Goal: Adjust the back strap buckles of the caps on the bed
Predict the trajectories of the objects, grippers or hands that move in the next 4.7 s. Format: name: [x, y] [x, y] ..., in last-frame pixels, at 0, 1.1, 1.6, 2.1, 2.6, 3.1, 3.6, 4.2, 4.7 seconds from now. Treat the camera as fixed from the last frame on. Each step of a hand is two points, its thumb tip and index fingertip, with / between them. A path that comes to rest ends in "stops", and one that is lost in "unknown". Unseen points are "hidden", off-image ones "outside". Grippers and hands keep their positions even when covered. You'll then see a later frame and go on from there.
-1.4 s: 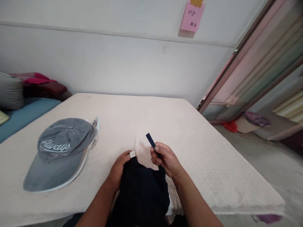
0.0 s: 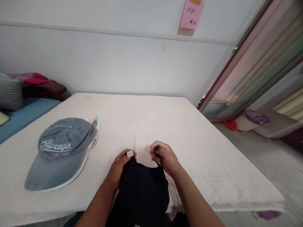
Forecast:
navy baseball cap: [142, 192] [141, 195] [141, 198] [142, 198] [142, 199] [141, 200] [142, 201] [142, 199] [142, 197]
left hand: [133, 155]/[134, 155] [136, 158]/[137, 158] [139, 161]/[139, 161] [138, 159]/[139, 160] [138, 160]/[139, 161] [140, 161]/[140, 161] [140, 162]/[142, 160] [139, 159]/[138, 163] [136, 159]/[136, 160]
right hand: [153, 148]/[153, 153] [144, 157]/[145, 161] [143, 159]/[146, 163] [144, 160]/[146, 164] [142, 159]/[145, 162] [143, 160]/[144, 160] [143, 161]/[139, 159] [143, 160]/[141, 158] [144, 157]/[144, 163]

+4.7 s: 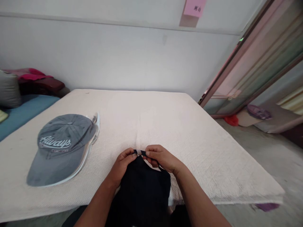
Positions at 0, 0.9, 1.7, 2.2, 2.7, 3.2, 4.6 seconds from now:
navy baseball cap: [144, 192] [143, 199] [143, 194] [145, 192] [147, 197] stops
left hand: [138, 154]/[137, 156] [142, 162]/[141, 160] [135, 157]/[134, 163] [132, 156]/[132, 158] [140, 159]/[138, 165] [138, 161]/[136, 166] [138, 164]/[134, 162]
right hand: [145, 153]/[146, 159] [143, 159]/[141, 156] [148, 156]/[144, 152] [150, 147]/[150, 150] [142, 163]/[140, 157] [143, 163]/[141, 158] [147, 157]/[143, 154]

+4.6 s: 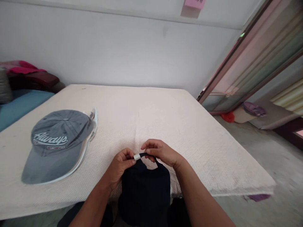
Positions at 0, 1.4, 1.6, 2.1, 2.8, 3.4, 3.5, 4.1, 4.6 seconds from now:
navy baseball cap: [146, 192] [146, 195] [146, 196] [146, 195] [147, 180] [125, 149] [123, 148] [134, 136] [136, 131]
left hand: [137, 160]/[133, 158] [138, 162]/[133, 163] [137, 164]/[136, 162] [139, 159]/[139, 162] [130, 153]/[140, 157] [97, 137]/[101, 127] [93, 139]/[97, 128] [120, 140]/[121, 132] [124, 138]/[127, 130]
right hand: [146, 153]/[142, 150] [139, 164]/[136, 158] [140, 164]/[136, 158] [139, 163]/[137, 158] [159, 132]/[157, 133] [155, 155]/[150, 153] [154, 161]/[149, 156] [165, 140]/[160, 137] [167, 140]/[164, 141]

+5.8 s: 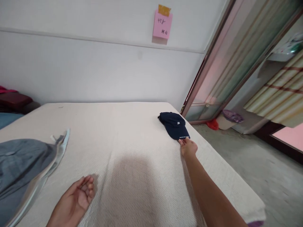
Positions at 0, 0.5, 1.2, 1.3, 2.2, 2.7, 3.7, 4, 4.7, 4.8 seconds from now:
gray "Always" baseball cap: [19, 173] [19, 173] [21, 180] [18, 181] [12, 168] [93, 171] [101, 212] [104, 219] outside outside
right hand: [186, 135]/[185, 134] [155, 165]/[155, 162] [154, 164]/[154, 162] [155, 164]/[155, 162] [155, 163]/[155, 161] [137, 173]/[137, 172] [102, 222]/[99, 202] [109, 209]/[102, 195] [116, 177]/[106, 187] [117, 175]/[107, 187]

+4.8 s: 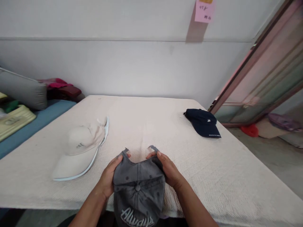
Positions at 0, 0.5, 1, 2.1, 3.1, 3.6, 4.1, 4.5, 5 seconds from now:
gray "Always" baseball cap: [139, 191] [145, 191] [146, 196] [146, 198] [144, 198] [144, 198] [145, 201] stops
left hand: [123, 157]/[128, 157] [136, 159]/[138, 156] [141, 165]/[143, 160] [143, 161]/[144, 159] [138, 158]/[137, 161] [138, 159]/[136, 160] [141, 162]/[140, 162] stops
right hand: [158, 151]/[150, 158] [160, 149]/[157, 147] [145, 159]/[145, 159] [145, 161]/[146, 160] [151, 153]/[149, 152] [150, 154]/[148, 153] [144, 160]/[144, 162] [144, 163]/[144, 163] [145, 157]/[144, 161]

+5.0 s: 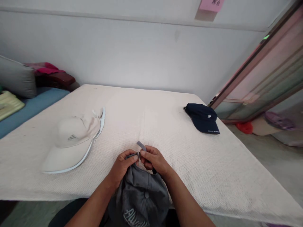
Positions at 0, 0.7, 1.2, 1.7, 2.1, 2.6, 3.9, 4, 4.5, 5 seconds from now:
left hand: [138, 157]/[137, 158] [135, 152]/[134, 155] [134, 152]/[134, 154] [135, 152]/[135, 155] [136, 153]/[136, 156] [137, 155]/[136, 159] [138, 160]/[137, 165] [138, 159]/[138, 164] [140, 160]/[137, 165] [141, 162]/[140, 163]
right hand: [142, 152]/[141, 155] [144, 148]/[141, 155] [142, 151]/[139, 161] [140, 153]/[139, 161] [140, 151]/[142, 157] [141, 155]/[142, 161] [142, 159]/[142, 159] [141, 158]/[142, 159] [141, 159]/[140, 158] [148, 150]/[148, 150]

